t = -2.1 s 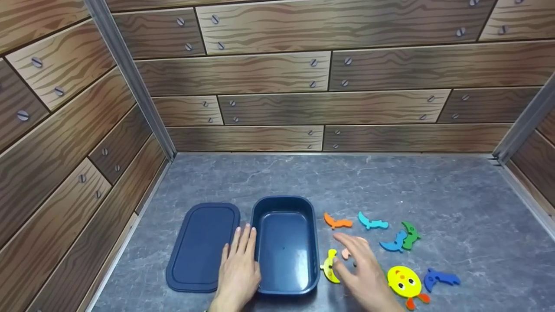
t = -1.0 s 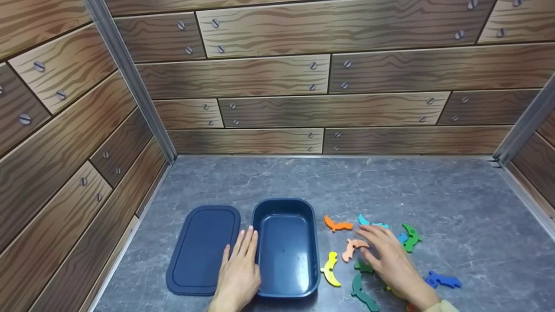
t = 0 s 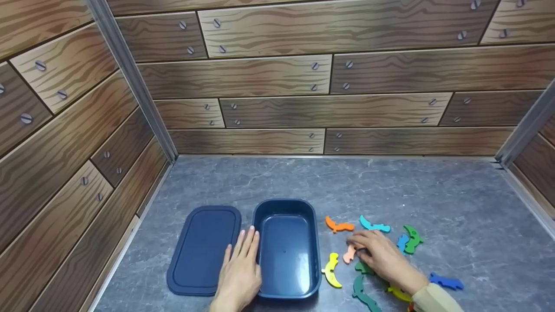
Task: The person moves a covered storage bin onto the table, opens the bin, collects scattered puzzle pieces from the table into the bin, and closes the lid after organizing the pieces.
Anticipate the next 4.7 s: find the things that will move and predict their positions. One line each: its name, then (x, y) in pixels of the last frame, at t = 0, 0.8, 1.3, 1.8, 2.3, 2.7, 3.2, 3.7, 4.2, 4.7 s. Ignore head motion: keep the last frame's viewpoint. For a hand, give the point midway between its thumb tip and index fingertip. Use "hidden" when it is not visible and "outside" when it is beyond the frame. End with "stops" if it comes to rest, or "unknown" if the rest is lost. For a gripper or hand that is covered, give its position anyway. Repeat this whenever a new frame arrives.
peach curved puzzle piece: (352, 249) (352, 251) (353, 247) (351, 242) (342, 236) (336, 234) (321, 231) (306, 232) (292, 234) (285, 237)
right hand: (356, 249) (359, 252) (362, 249) (359, 245) (353, 241) (346, 238) (332, 236) (318, 236) (304, 237) (297, 240)

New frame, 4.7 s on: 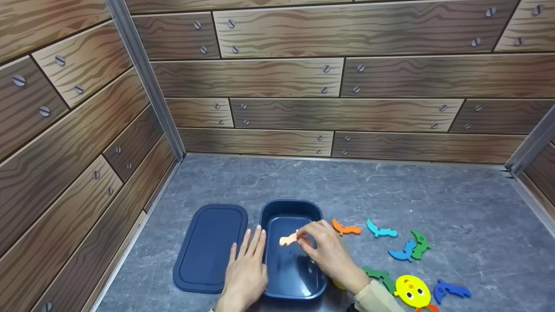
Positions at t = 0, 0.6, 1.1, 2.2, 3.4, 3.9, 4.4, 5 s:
peach curved puzzle piece: (292, 237) (287, 250) stops
right hand: (304, 241) (298, 243) (307, 239) (342, 227) (349, 232) stops

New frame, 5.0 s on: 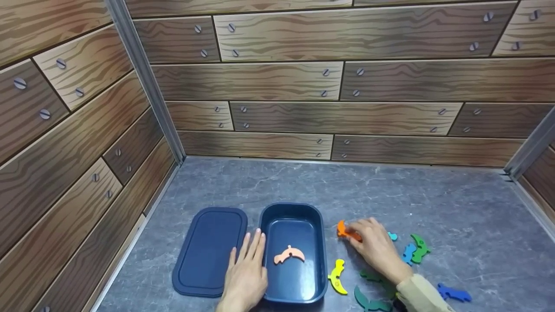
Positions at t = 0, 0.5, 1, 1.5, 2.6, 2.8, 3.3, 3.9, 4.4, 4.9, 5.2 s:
orange curved puzzle piece: (347, 233) (347, 230) (343, 228) (336, 227) (311, 233) (307, 233) (294, 239) (286, 248) (295, 270) stops
right hand: (351, 237) (351, 237) (347, 235) (341, 234) (319, 238) (314, 239) (304, 245) (295, 248) (305, 248) (322, 241) (334, 237)

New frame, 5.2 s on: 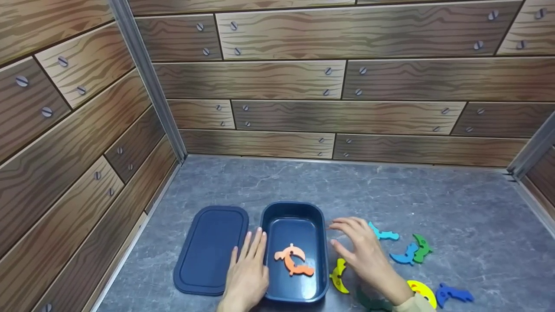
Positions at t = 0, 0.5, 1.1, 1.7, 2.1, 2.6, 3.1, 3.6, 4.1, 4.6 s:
right hand: (335, 236) (349, 233) (366, 231) (377, 228) (378, 228) (378, 232) (380, 235) (380, 236) (379, 234) (376, 233)

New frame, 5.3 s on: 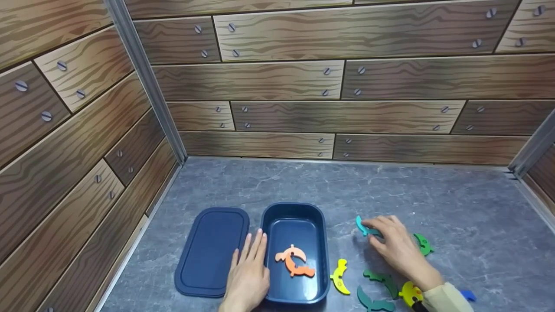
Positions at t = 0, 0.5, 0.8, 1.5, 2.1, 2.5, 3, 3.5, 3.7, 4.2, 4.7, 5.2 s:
turquoise curved puzzle piece: (365, 229) (361, 227) (358, 226) (348, 224) (337, 224) (329, 226) (318, 228) (302, 236) (296, 239) (290, 242) (288, 267) (288, 267)
right hand: (369, 231) (365, 230) (362, 228) (351, 226) (341, 227) (333, 228) (324, 231) (309, 240) (303, 242) (297, 247) (295, 249) (316, 241)

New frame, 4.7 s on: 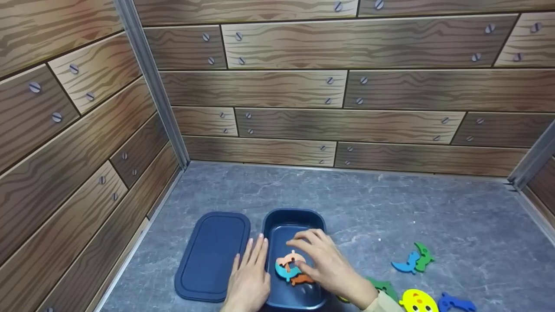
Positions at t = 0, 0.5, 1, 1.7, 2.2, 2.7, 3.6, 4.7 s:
yellow curved puzzle piece: (343, 299) (343, 299) (343, 299) (343, 299) (343, 299) (339, 286) (342, 277) (350, 257)
right hand: (296, 254) (317, 247) (335, 252) (342, 267) (342, 279) (342, 282) (347, 280) (354, 261)

